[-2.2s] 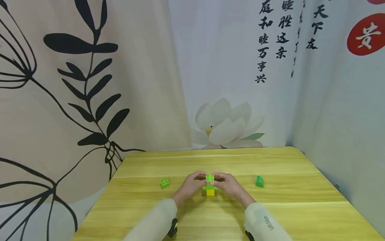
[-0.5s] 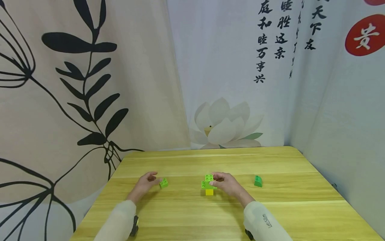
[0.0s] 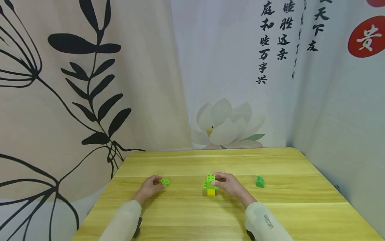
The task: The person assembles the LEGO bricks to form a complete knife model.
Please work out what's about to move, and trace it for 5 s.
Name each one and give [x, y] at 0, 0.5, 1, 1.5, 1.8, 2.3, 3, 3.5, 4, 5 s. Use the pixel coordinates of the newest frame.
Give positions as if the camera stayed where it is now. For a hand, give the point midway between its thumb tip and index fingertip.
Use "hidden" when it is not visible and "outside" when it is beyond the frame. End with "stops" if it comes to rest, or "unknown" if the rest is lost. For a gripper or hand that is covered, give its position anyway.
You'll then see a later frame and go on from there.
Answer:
light green square LEGO brick: [165, 182] [166, 182] [168, 178] [179, 172] [183, 168] [194, 165] [206, 170] [209, 173] stops
left hand: [161, 182] [161, 183] [163, 178] [174, 173] [179, 169] [190, 166] [202, 171] [205, 174] [206, 175] [208, 175]

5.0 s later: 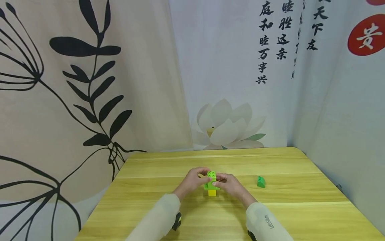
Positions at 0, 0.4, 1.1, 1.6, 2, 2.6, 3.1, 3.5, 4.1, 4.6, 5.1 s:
right hand: [208, 179] [208, 179] [208, 179] [209, 180] [208, 179] [208, 180] [208, 179] [210, 181] [226, 177] [251, 169] [259, 178]

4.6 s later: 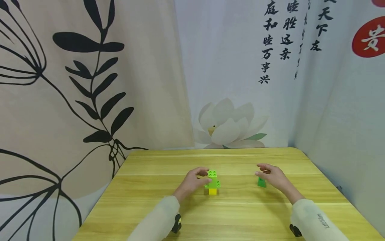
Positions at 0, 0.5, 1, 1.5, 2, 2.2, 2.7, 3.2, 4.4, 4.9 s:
dark green sloped LEGO brick: [262, 182] [262, 182] [261, 181] [261, 181] [253, 178] [246, 176] [230, 171] [220, 169] [213, 169] [213, 170]
right hand: [252, 169] [260, 177] [259, 180] [258, 181] [250, 178] [243, 175] [227, 171] [217, 169] [209, 171] [208, 173]

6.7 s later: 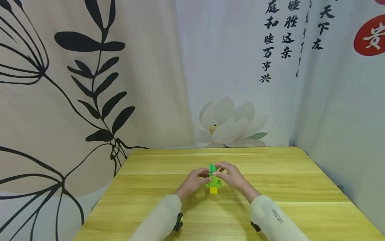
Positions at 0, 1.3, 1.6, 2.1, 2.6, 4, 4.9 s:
left hand: [209, 175] [205, 180] [205, 182] [206, 183] [207, 183] [209, 185] [210, 186]
right hand: [209, 171] [212, 170] [212, 170] [212, 171] [214, 168] [216, 168] [218, 172]

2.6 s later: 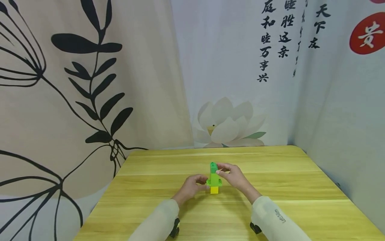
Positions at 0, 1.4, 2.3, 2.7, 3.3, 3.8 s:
dark green sloped LEGO brick: [214, 167] [216, 165] [217, 166] [217, 169] [215, 176] [215, 175]
yellow and green LEGO knife body: [214, 183] [216, 185] [217, 186] [217, 188] [217, 193] [216, 192]
left hand: [206, 183] [208, 185] [208, 186] [208, 187] [208, 192] [207, 192]
right hand: [213, 168] [215, 168] [216, 172] [215, 174] [215, 180] [215, 180]

